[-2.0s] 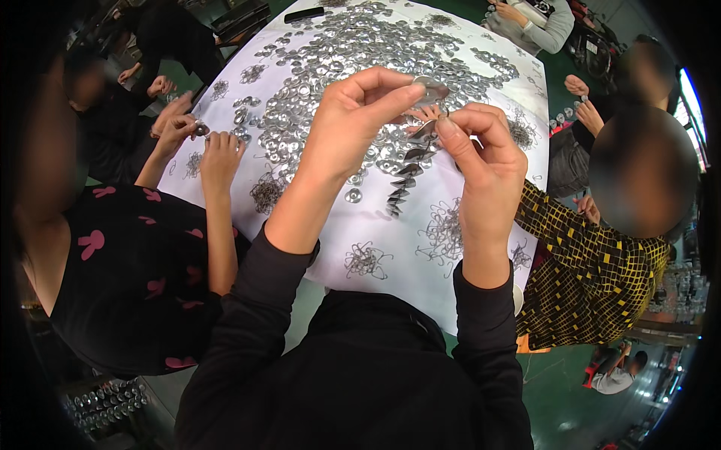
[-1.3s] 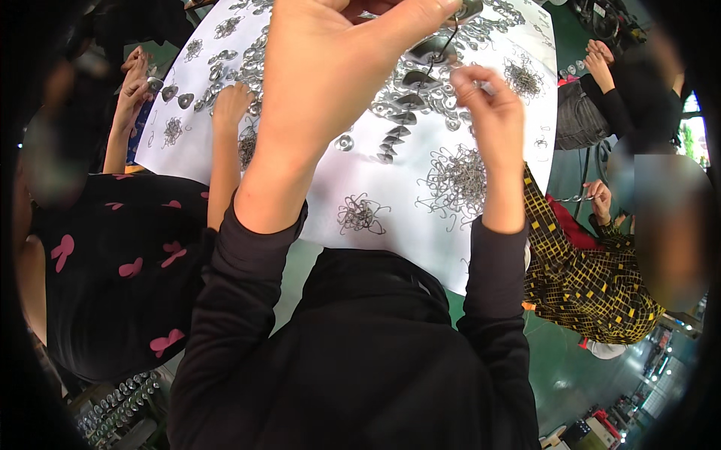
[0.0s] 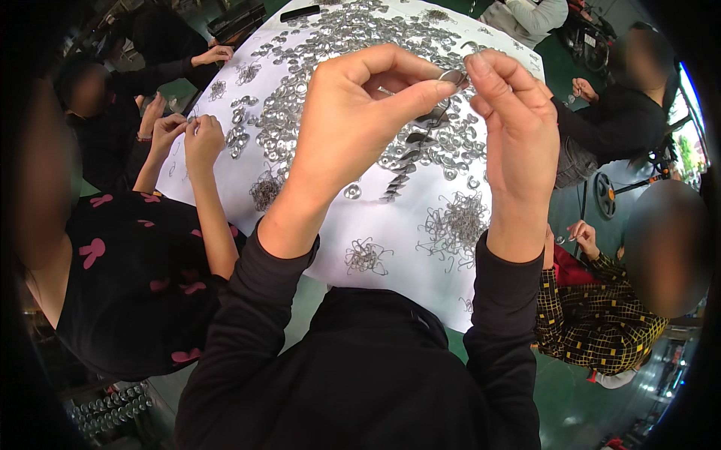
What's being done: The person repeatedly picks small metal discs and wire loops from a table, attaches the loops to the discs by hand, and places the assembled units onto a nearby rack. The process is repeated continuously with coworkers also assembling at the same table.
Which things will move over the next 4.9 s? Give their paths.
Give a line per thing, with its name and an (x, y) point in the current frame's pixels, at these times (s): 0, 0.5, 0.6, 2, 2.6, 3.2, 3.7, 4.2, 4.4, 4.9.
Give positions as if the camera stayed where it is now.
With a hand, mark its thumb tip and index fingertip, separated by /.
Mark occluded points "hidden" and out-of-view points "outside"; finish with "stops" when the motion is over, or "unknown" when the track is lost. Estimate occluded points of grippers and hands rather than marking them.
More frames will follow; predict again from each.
chain of metal discs and wire hooks: (415, 141) (435, 149) (442, 147) (445, 140) (454, 139) (375, 214) (270, 409) (312, 433) (319, 396) (340, 378)
left hand: (445, 89)/(438, 77) (358, 173)/(351, 166) (361, 175)/(353, 166) (471, 60)/(462, 44) (481, 46)/(474, 25) (121, 67)/outside (107, 406)/(88, 291) (296, 431)/(289, 430) (309, 396)/(307, 394) (329, 381)/(328, 376)
right hand: (478, 66)/(472, 57) (508, 89)/(498, 66) (523, 91)/(512, 66) (498, 80)/(507, 74) (498, 103)/(505, 95) (424, 217)/(426, 212) (406, 213)/(409, 211) (425, 236)/(424, 235) (398, 331)/(396, 328) (354, 375)/(353, 372)

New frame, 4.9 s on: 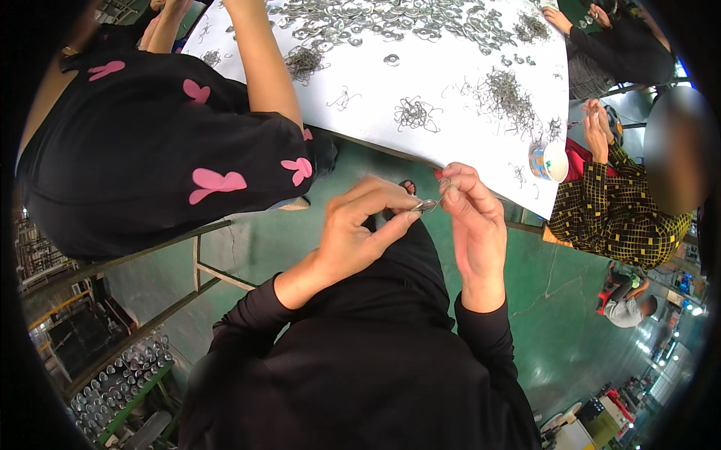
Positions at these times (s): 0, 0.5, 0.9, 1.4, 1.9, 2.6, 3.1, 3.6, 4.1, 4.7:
chain of metal discs and wire hooks: (424, 207) (422, 169) (425, 179) (423, 183) (418, 181) (398, 173) (400, 179) (408, 173) (417, 164) (421, 171)
shiny metal disc: (391, 60) (391, 60) (384, 66) (426, 162) (420, 178) hidden hidden hidden hidden hidden
left hand: (408, 217)/(410, 205) (390, 72)/(385, 65) (386, 74)/(382, 66) (415, 168)/(416, 162) (407, 189)/(409, 181) (395, 196)/(393, 185) (394, 192)/(393, 182) (393, 160)/(397, 152) (412, 22)/(402, 12) (424, 34)/(417, 22)
right hand: (444, 195)/(443, 192) (439, 199)/(440, 193) (432, 202)/(428, 200) (428, 194)/(431, 190) (421, 195)/(427, 193) (444, 100)/(446, 94) (426, 173)/(426, 173) (419, 188)/(425, 182) (422, 192)/(425, 185) (424, 204)/(425, 194)

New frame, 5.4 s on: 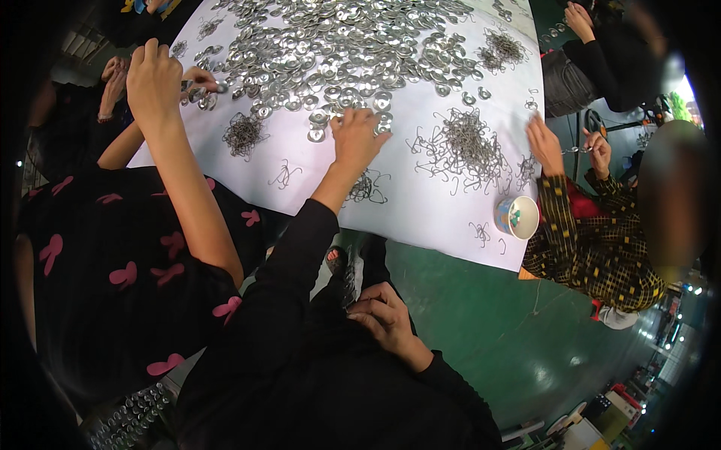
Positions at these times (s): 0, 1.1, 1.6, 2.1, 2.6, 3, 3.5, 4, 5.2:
chain of metal discs and wire hooks: (350, 281) (343, 288) (355, 268) (360, 262) (346, 271) (338, 282) (339, 273) (347, 272) (343, 277)
left hand: (384, 132)/(379, 120) (337, 283)/(340, 275) (344, 272)/(349, 263) (350, 277)/(354, 269) (339, 278)/(342, 267) (335, 290)/(339, 279) (339, 207)/(339, 194) (351, 162)/(347, 156) (336, 284)/(337, 278)
right hand: (350, 318)/(351, 310) (346, 298)/(348, 294) (368, 273)/(375, 269) (459, 171)/(465, 172) (381, 262)/(376, 262) (347, 282)/(348, 281) (350, 291)/(350, 288) (352, 292)/(352, 287) (376, 267)/(380, 267)

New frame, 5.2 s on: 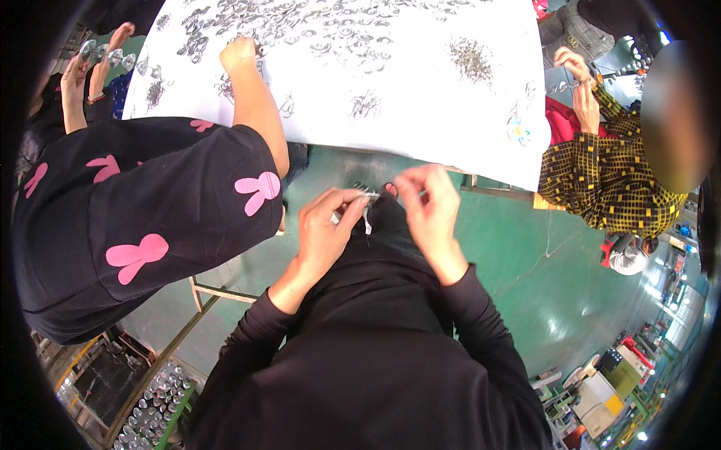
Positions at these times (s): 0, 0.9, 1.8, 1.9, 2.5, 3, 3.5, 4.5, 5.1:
chain of metal discs and wire hooks: (367, 193) (396, 203) (512, 220) (515, 222) (496, 281) (438, 332) (401, 433) outside outside
S-shaped wire hook: hidden (459, 82) (560, 258) (560, 257) (533, 319) (467, 395) hidden hidden hidden
left hand: (360, 202)/(361, 195) (405, 217)/(404, 211) (549, 243)/(550, 235) (550, 246)/(551, 238) (528, 313)/(535, 310) (460, 384)/(467, 387) outside outside (461, 432)/(460, 438)
right hand: (402, 179)/(406, 178) (457, 85)/(456, 84) (565, 260)/(561, 254) (565, 262)/(561, 256) (536, 320)/(527, 316) (462, 398)/(466, 394) outside outside outside

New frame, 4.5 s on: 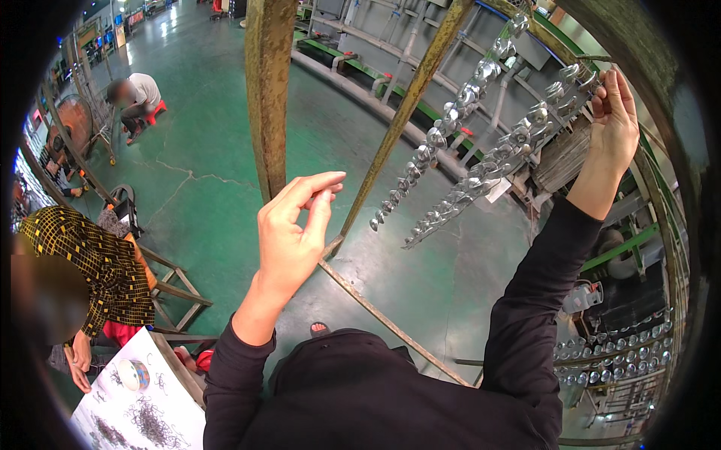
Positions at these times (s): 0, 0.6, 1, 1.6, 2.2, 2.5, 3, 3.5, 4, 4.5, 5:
chain of metal discs and wire hooks: (505, 161) (491, 161) (457, 171) hidden hidden hidden hidden hidden hidden hidden hidden
left hand: (326, 193)/(339, 175) (287, 228)/(297, 215) (227, 285)/(232, 273) (112, 367)/(101, 363) (183, 435)/(178, 431) outside outside outside outside outside outside
right hand: (612, 77)/(609, 70) (598, 69)/(596, 63) (544, 117)/(564, 113) (216, 405)/(211, 410) (189, 432)/(185, 431) (191, 430)/(189, 428) (187, 446)/(190, 444) outside outside outside outside

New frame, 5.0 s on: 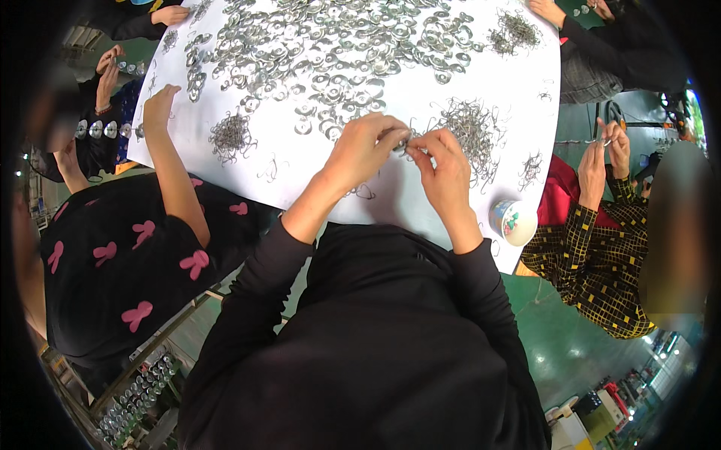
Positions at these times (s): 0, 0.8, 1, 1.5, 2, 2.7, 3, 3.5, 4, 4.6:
short chain of metal discs and hooks: (403, 144) (364, 105) (360, 111) (357, 132) (373, 145) (358, 146) (356, 145) (361, 148) (376, 155) (406, 148)
S-shaped wire hook: hidden hidden hidden hidden hidden hidden hidden (403, 147) (399, 157) (419, 140)
left hand: (401, 136)/(404, 131) (358, 102)/(363, 90) (355, 110)/(360, 95) (353, 131)/(357, 115) (368, 147)/(367, 131) (353, 149)/(352, 134) (349, 148)/(348, 133) (353, 150)/(353, 137) (369, 159)/(370, 145) (365, 115)/(365, 105)
right hand: (412, 151)/(415, 146) (426, 168)/(428, 157) (414, 173)/(416, 166) (411, 139)/(413, 137) (419, 152)/(417, 146) (409, 141)/(411, 139) (395, 144)/(399, 140) (407, 146)/(408, 145) (402, 158)/(403, 155) (416, 152)/(419, 148)

